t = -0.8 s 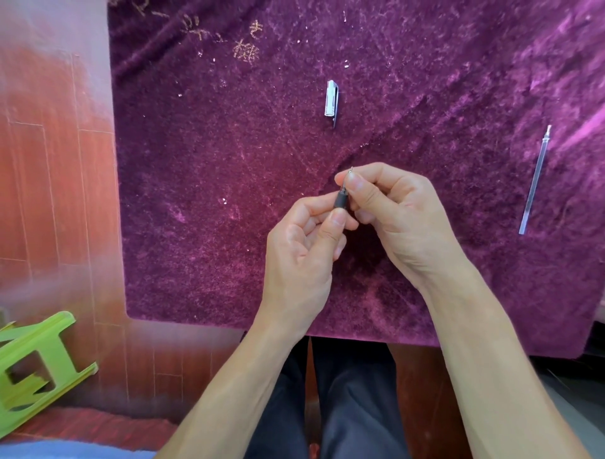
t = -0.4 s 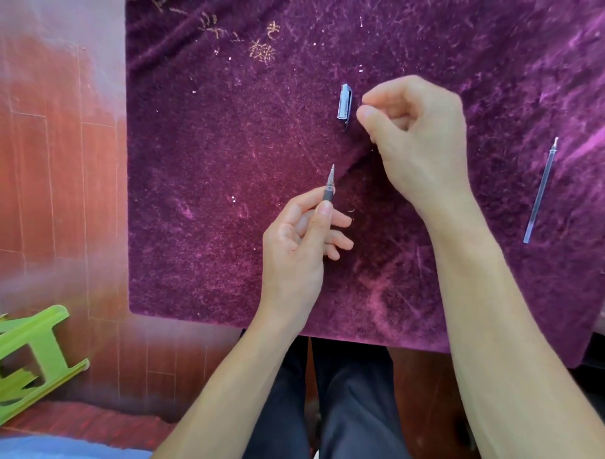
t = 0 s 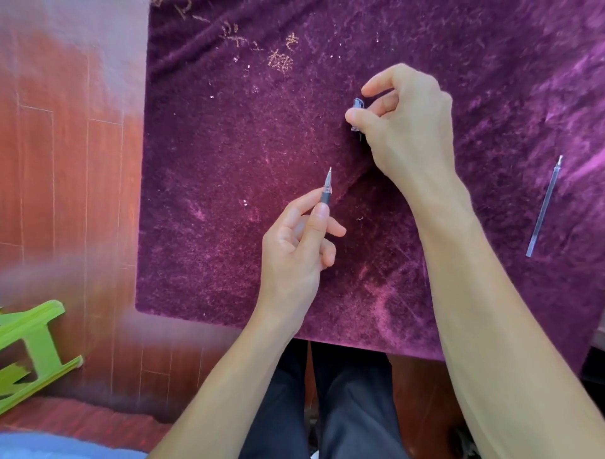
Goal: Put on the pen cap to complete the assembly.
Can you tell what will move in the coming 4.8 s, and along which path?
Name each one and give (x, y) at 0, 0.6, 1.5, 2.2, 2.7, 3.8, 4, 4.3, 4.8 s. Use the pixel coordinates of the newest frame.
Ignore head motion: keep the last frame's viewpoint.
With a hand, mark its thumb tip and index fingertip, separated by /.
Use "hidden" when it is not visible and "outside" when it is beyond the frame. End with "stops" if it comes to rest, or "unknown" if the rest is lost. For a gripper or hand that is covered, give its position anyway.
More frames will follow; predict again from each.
black pen body: (325, 199) (356, 206) (379, 223) (387, 225) (387, 225) (376, 174) (373, 182) (369, 179) (380, 188)
clear pen cap with clip: (358, 115) (384, 163) (401, 186) (398, 197) (397, 198) (390, 145) (385, 138) (385, 134) (394, 134)
left hand: (322, 207)/(330, 190) (349, 217)/(360, 199) (367, 232)/(378, 216) (379, 232)/(393, 229) (378, 235)/(392, 232) (385, 175)/(374, 172) (387, 167)/(370, 159) (382, 163)/(365, 157) (372, 196)/(379, 193)
right hand: (353, 108)/(365, 91) (397, 153)/(393, 142) (413, 180)/(409, 166) (400, 191)/(400, 181) (402, 194)/(398, 185) (404, 260)/(394, 256) (392, 297)/(383, 302) (387, 313)/(377, 326) (395, 320)/(386, 326)

